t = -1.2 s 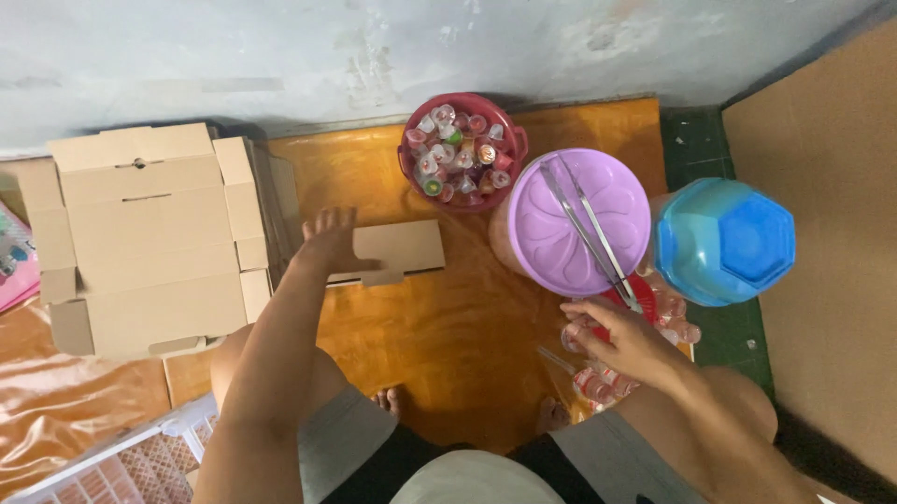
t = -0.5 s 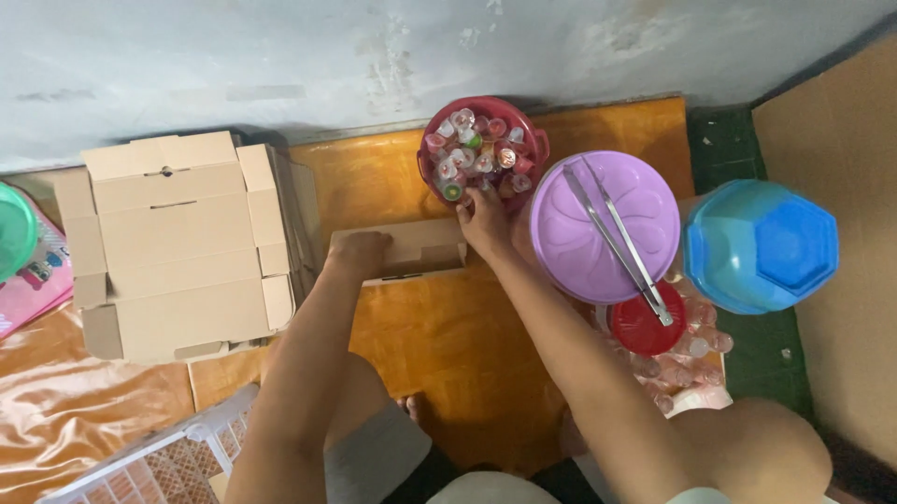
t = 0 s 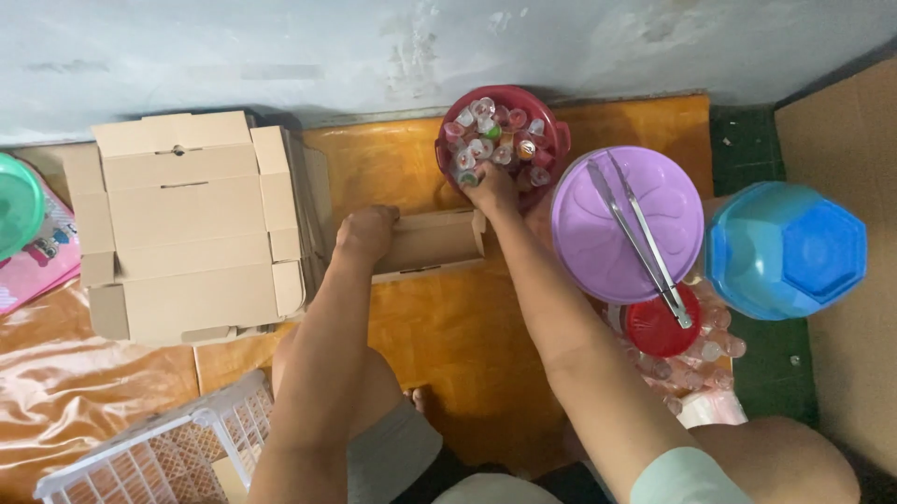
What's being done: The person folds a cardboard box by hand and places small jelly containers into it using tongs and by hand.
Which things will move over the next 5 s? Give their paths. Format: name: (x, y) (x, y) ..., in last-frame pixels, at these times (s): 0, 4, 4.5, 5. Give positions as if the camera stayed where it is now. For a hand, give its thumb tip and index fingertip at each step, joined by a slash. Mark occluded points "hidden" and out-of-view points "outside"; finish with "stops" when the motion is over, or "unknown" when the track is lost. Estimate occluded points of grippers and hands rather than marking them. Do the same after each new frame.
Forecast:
folded brown cardboard box: (423, 242) (405, 225) stops
green jelly cup: (468, 179) (416, 236) stops
right hand: (462, 185)/(476, 180) (458, 500)/(473, 470) (448, 339)/(462, 343) (467, 259)/(469, 229)

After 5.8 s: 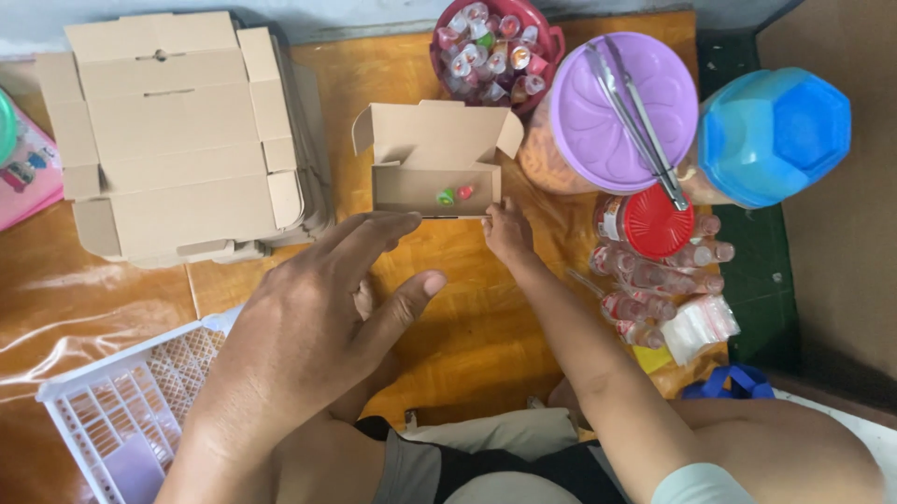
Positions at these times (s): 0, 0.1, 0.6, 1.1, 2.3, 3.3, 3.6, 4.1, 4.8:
folded brown cardboard box: (436, 171) (437, 171) (445, 160) (455, 167) (514, 134) (601, 174) (574, 175) (574, 163) (585, 172)
green jelly cup: (446, 196) (453, 197) (459, 192) (471, 199) (496, 130) (624, 165) (602, 172) (595, 166) (604, 161)
red jelly cup: (465, 192) (466, 190) (470, 185) (482, 189) (552, 145) (642, 193) (622, 196) (623, 186) (633, 180)
left hand: (436, 286)/(417, 224) (441, 288)/(422, 226) (366, 137)/(345, 116) (393, 156)/(366, 122) (373, 106)/(378, 83) (466, 162)/(473, 71) (426, 147)/(429, 104) (422, 146)/(421, 107) (426, 147)/(422, 105)
right hand: (484, 219)/(489, 216) (488, 219)/(492, 207) (505, 185)/(523, 147) (517, 163)/(548, 123) (605, 108)/(620, 113) (705, 129)/(702, 155) (701, 130)/(697, 154) (730, 137)/(724, 151) (747, 145)/(753, 139)

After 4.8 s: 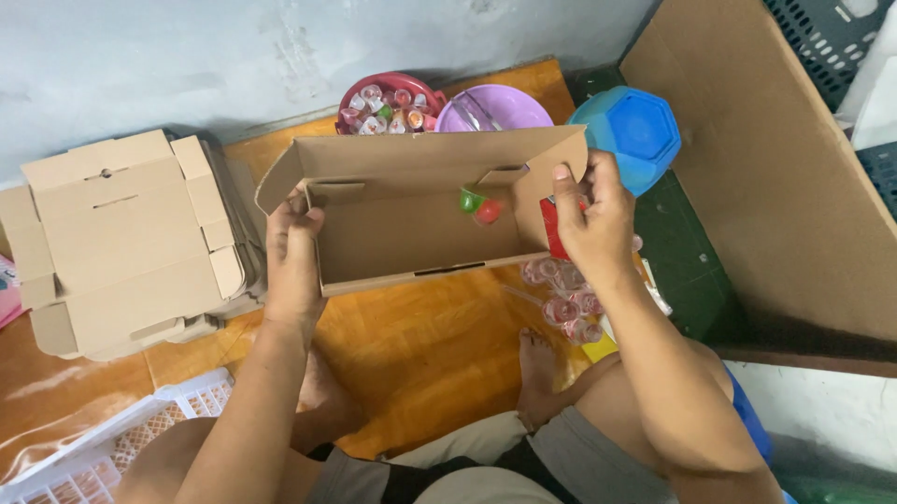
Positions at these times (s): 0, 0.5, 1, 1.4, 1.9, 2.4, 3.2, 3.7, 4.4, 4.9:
folded brown cardboard box: (428, 214) (436, 222) (419, 217) (424, 210) (434, 207) (447, 203) (454, 198) stops
green jelly cup: (469, 202) (471, 200) (474, 197) (477, 194) (480, 191) (489, 188) stops
red jelly cup: (488, 213) (489, 211) (491, 195) (496, 194) (499, 198) (507, 197) stops
left hand: (314, 219)/(311, 185) (313, 210)/(304, 188) (294, 209)/(291, 192) (297, 203)/(269, 180) (314, 198)/(302, 189) (332, 207)/(320, 174) (343, 208)/(331, 168) (353, 211)/(338, 171) (352, 212)/(339, 173) (355, 216)/(342, 185)
right hand: (566, 169)/(572, 163) (558, 180)/(565, 173) (578, 146)/(548, 139) (571, 157)/(538, 138) (580, 159)/(545, 148) (589, 156)/(550, 152) (597, 140)/(553, 147) (606, 130)/(558, 141) (610, 125)/(562, 137) (603, 126)/(563, 141)

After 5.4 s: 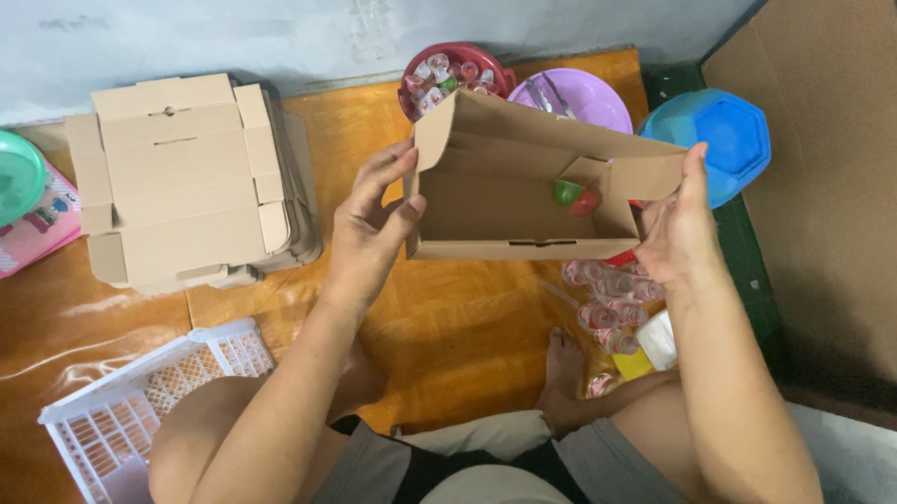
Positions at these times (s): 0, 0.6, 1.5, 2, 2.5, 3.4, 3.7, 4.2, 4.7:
folded brown cardboard box: (533, 186) (536, 182) (535, 171) (523, 175) (499, 190) (484, 193) (483, 190) (493, 193) (489, 200)
green jelly cup: (566, 192) (566, 193) (565, 191) (556, 189) (546, 184) hidden hidden hidden hidden
red jelly cup: (586, 202) (584, 203) (585, 200) (575, 199) (566, 193) hidden hidden hidden hidden
left hand: (425, 202)/(415, 155) (440, 211)/(430, 159) (424, 201)/(424, 153) (400, 198)/(411, 161) (374, 200)/(367, 134) (353, 172)/(352, 144) (355, 177)/(353, 145) (364, 169)/(373, 151) (366, 164)/(380, 178)
right hand: (705, 128)/(641, 141) (718, 132)/(633, 139) (709, 136)/(619, 137) (692, 140)/(611, 138) (675, 155)/(617, 138) (641, 190)/(610, 128) (651, 167)/(613, 132) (647, 164)/(618, 133) (657, 167)/(614, 133)

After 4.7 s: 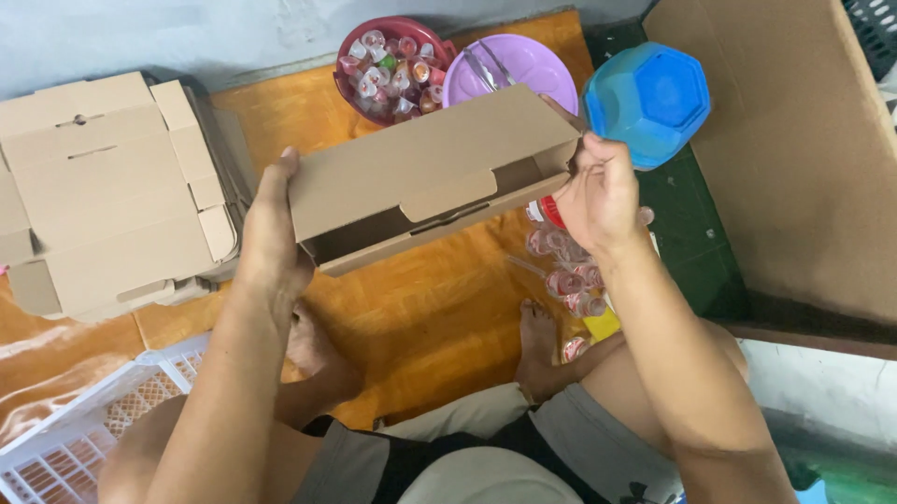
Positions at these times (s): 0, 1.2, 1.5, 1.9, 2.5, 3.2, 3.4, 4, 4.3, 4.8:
folded brown cardboard box: (435, 178) (334, 156) (382, 177) (414, 183) (430, 216) (380, 212) (392, 222) (366, 221) (388, 245) (414, 242)
green jelly cup: hidden hidden hidden hidden hidden hidden hidden (479, 242) (498, 260) (525, 285)
left hand: (298, 153)/(319, 167) (141, 125)/(171, 148) (219, 135)/(237, 151) (264, 136)/(277, 145) (306, 150)/(314, 163) (227, 151)/(254, 154) (238, 159)/(261, 167) (216, 153)/(231, 170) (234, 166)/(274, 165) (286, 161)/(301, 186)
right hand: (598, 126)/(554, 97) (567, 161)/(555, 162) (633, 188)/(630, 188) (617, 225)/(618, 220) (542, 282)/(526, 243) (555, 259)/(585, 220) (527, 243)/(543, 193) (637, 175)/(632, 167) (642, 212)/(629, 191) (615, 281)/(594, 179)

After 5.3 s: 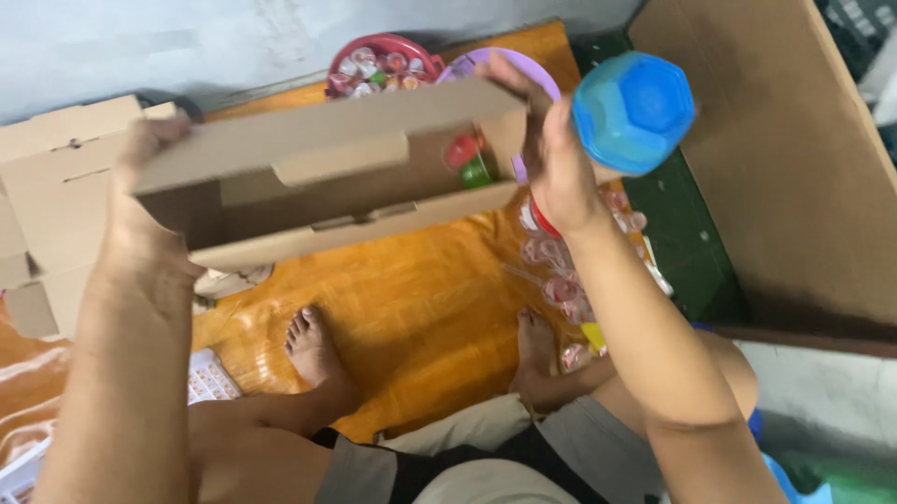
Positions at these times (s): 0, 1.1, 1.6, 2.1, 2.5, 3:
folded brown cardboard box: (336, 171) (299, 180) (276, 177) (298, 197) (280, 194) (270, 196)
green jelly cup: (476, 172) hidden hidden hidden (377, 158) (361, 154)
clear whitish jelly cup: hidden hidden (385, 146) (392, 171) (386, 172) (371, 171)
left hand: (175, 121)/(208, 137) (160, 190)/(191, 196) (157, 193)/(177, 196) (193, 198)/(206, 201) (233, 243)/(243, 239) (321, 324)/(314, 328)
right hand: (563, 105)/(498, 64) (394, 134)/(395, 123) (380, 161)/(395, 140) (497, 230)/(497, 231) (652, 280)/(655, 275) (620, 275)/(627, 271)

